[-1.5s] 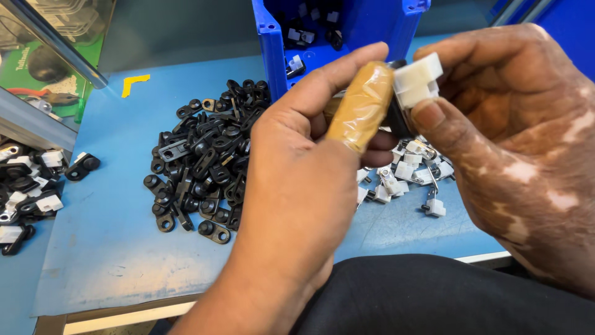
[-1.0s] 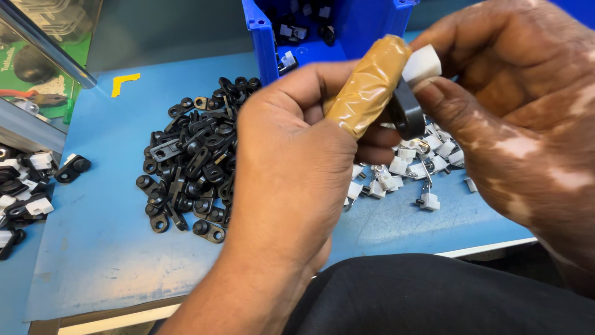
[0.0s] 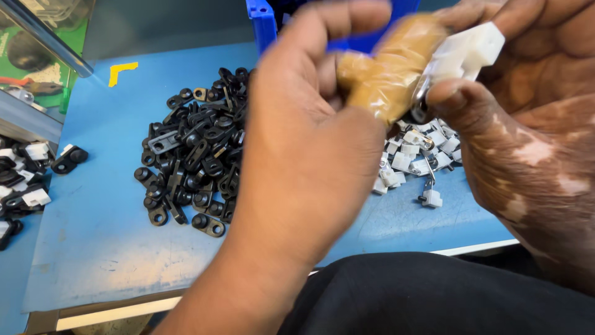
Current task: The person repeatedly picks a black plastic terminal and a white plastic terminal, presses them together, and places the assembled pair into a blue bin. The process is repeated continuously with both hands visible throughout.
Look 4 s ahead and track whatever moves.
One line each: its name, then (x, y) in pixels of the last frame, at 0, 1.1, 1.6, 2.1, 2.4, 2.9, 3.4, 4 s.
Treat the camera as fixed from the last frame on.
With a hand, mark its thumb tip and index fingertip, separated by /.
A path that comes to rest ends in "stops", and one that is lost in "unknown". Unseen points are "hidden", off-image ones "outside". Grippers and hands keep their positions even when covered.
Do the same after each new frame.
black plastic terminal: (420, 100) (440, 72) (417, 67) (409, 89) (393, 117) hidden hidden hidden
white plastic terminal: (465, 54) (515, 36) (441, 85) (405, 121) (393, 147) (369, 21) hidden hidden
white plastic terminal: (431, 198) (431, 198) (431, 198) (431, 198) (431, 198) (431, 198) (431, 197) (430, 99)
left hand: (424, 60)/outside (401, 77)/(399, 34) (387, 74)/(382, 38) (354, 111)/(365, 98) (369, 126)/(378, 61) (309, 176)/(292, 164) (305, 118)/(292, 125) (356, 104)/(380, 116)
right hand: (454, 108)/(484, 72) (470, 32)/(470, 61) (431, 131)/(473, 65) (391, 159)/(431, 101) (385, 169)/(411, 124) (432, 87)/(435, 35) (423, 207)/(426, 193) (428, 119)/(426, 83)

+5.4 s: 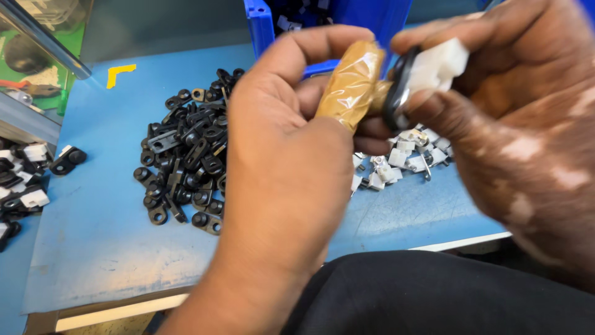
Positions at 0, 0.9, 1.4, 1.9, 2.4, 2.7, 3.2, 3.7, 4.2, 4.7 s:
black plastic terminal: (398, 89) (389, 79) (384, 73) (410, 98) (364, 174) (352, 119) (330, 28) stops
white plastic terminal: (437, 67) (491, 64) (414, 90) (402, 136) (381, 174) (358, 118) (321, 28) stops
black plastic terminal: hidden hidden hidden hidden hidden hidden (280, 126) (359, 130) (384, 122) (386, 113)
white plastic terminal: hidden hidden hidden hidden hidden hidden (391, 158) (391, 102) (401, 104) (408, 71)
left hand: (377, 88)/(372, 69) (408, 75)/(393, 22) (372, 54)/(365, 22) (368, 132)/(364, 80) (331, 172)/(333, 130) (301, 159)/(286, 142) (271, 133)/(266, 108) (335, 117)/(350, 111) (354, 111)/(372, 121) (362, 110)/(351, 77)
right hand: (418, 102)/(452, 42) (417, 57)/(442, 42) (414, 125)/(444, 71) (380, 178)/(437, 102) (361, 208)/(360, 166) (392, 112)/(415, 63) (389, 166)/(388, 148) (393, 123)/(386, 91) (414, 119)/(413, 88) (402, 99)/(430, 42)

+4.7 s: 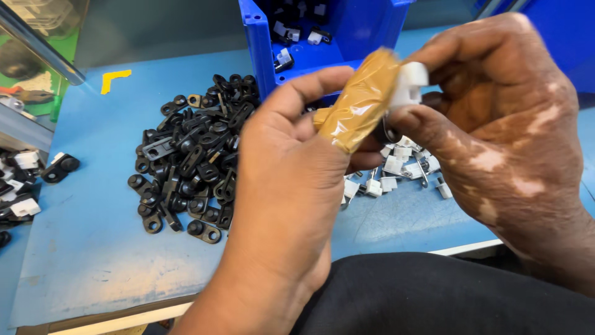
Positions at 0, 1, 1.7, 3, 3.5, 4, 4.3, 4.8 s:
black plastic terminal: (386, 126) hidden hidden (341, 51) hidden hidden hidden hidden
white plastic terminal: (408, 86) (466, 73) (433, 121) (344, 33) hidden hidden hidden hidden
black plastic terminal: hidden hidden hidden hidden (318, 126) (388, 135) (389, 118) (411, 102)
white plastic terminal: hidden hidden hidden hidden (377, 185) (426, 105) (429, 117) (429, 91)
left hand: (362, 123)/(351, 89) (388, 98)/(359, 51) (394, 80)/(390, 52) (311, 182)/(309, 167) (315, 138)/(315, 126) (368, 134)/(387, 130) (362, 136)/(394, 137) (410, 122)/(422, 87)
right hand: (403, 113)/(430, 57) (429, 87)/(435, 61) (403, 149)/(452, 87) (412, 100)/(434, 46) (382, 190)/(373, 182) (430, 119)/(427, 93) (437, 131)/(431, 104) (417, 93)/(412, 77)

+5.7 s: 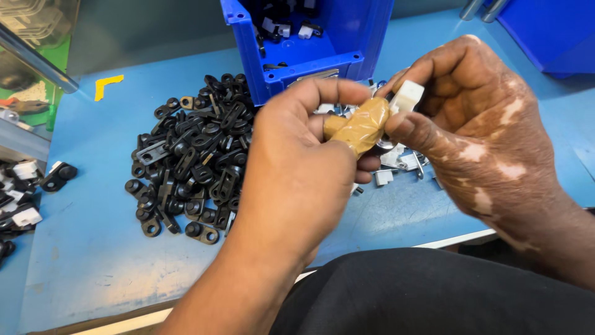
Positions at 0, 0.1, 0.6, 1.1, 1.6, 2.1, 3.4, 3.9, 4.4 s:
black plastic terminal: (386, 116) (384, 108) (376, 94) (367, 80) (397, 90) (382, 111) (318, 46) stops
white plastic terminal: (406, 97) (426, 78) (452, 65) (406, 88) (393, 126) (394, 127) (316, 51) stops
black plastic terminal: hidden hidden hidden hidden hidden hidden (321, 111) (391, 114) (401, 114)
white plastic terminal: hidden hidden hidden hidden hidden hidden (405, 129) (401, 88) (401, 73)
left hand: (365, 126)/(368, 101) (361, 109)/(365, 88) (382, 71)/(374, 47) (348, 105)/(340, 74) (373, 111)/(360, 75) (357, 121)/(359, 91) (288, 107)/(301, 99) (343, 100)/(369, 115) (360, 106)/(373, 83)
right hand: (399, 121)/(416, 82) (398, 105)/(430, 66) (397, 71)/(406, 61) (381, 103)/(387, 76) (375, 153)/(416, 99) (381, 163)/(418, 117) (407, 141)/(403, 126) (404, 105)/(408, 67) (418, 97)/(417, 61)

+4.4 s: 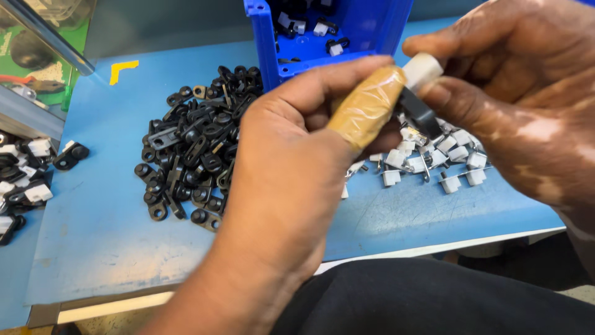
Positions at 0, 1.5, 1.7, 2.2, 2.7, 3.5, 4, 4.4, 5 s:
black plastic terminal: (418, 112) hidden (405, 64) (386, 45) (387, 88) (388, 152) (300, 46) (295, 50) (295, 50)
white plastic terminal: (421, 72) (491, 26) (474, 33) (446, 50) (440, 99) (407, 154) (296, 44) (302, 46) (302, 46)
black plastic terminal: hidden hidden hidden hidden hidden hidden hidden (306, 206) (316, 156)
white plastic terminal: hidden hidden hidden hidden hidden (335, 186) (336, 186) (349, 188) (349, 188)
left hand: (379, 101)/(393, 79) (370, 88)/(383, 27) (358, 56)/(361, 10) (374, 83)/(367, 46) (409, 82)/(409, 4) (313, 190)/(315, 165) (299, 197)/(307, 183) (305, 217)/(308, 202) (304, 149)/(312, 133)
right hand: (437, 96)/(438, 60) (438, 64)/(448, 51) (405, 41)/(423, 52) (425, 69)/(428, 47) (406, 131)/(457, 62) (382, 173)/(368, 128) (336, 200)/(335, 174) (371, 168)/(381, 159) (363, 165)/(365, 158)

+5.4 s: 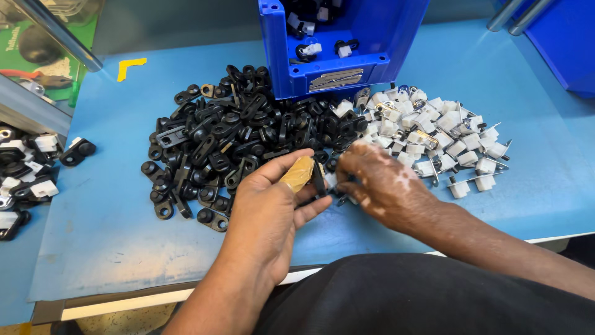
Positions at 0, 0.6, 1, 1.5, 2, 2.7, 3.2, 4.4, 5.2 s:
black plastic terminal: (319, 178) (321, 165) (341, 162) (376, 128) (390, 104) (411, 84) (423, 79) hidden hidden
white plastic terminal: (331, 181) (343, 187) (373, 141) (400, 121) (416, 79) (454, 55) (484, 65) (477, 122) hidden
white plastic terminal: (371, 195) (371, 195) (371, 195) (371, 195) (371, 195) (371, 195) (371, 195) (371, 195) (368, 174)
left hand: (303, 179)/(313, 154) (304, 164)/(314, 143) (322, 156)/(334, 149) (359, 125)/(374, 129) (377, 93)/(378, 72) (388, 93)/(383, 70) (376, 104)/(360, 75) (402, 126)/(398, 81) (314, 159)/(309, 147)
right hand: (344, 189)/(345, 180) (349, 200)/(340, 175) (366, 157)/(360, 136) (402, 130)/(394, 107) (419, 113)/(417, 74) (435, 88)/(468, 50) (441, 64)/(449, 69) (414, 145)/(472, 86) (373, 191)/(372, 168)

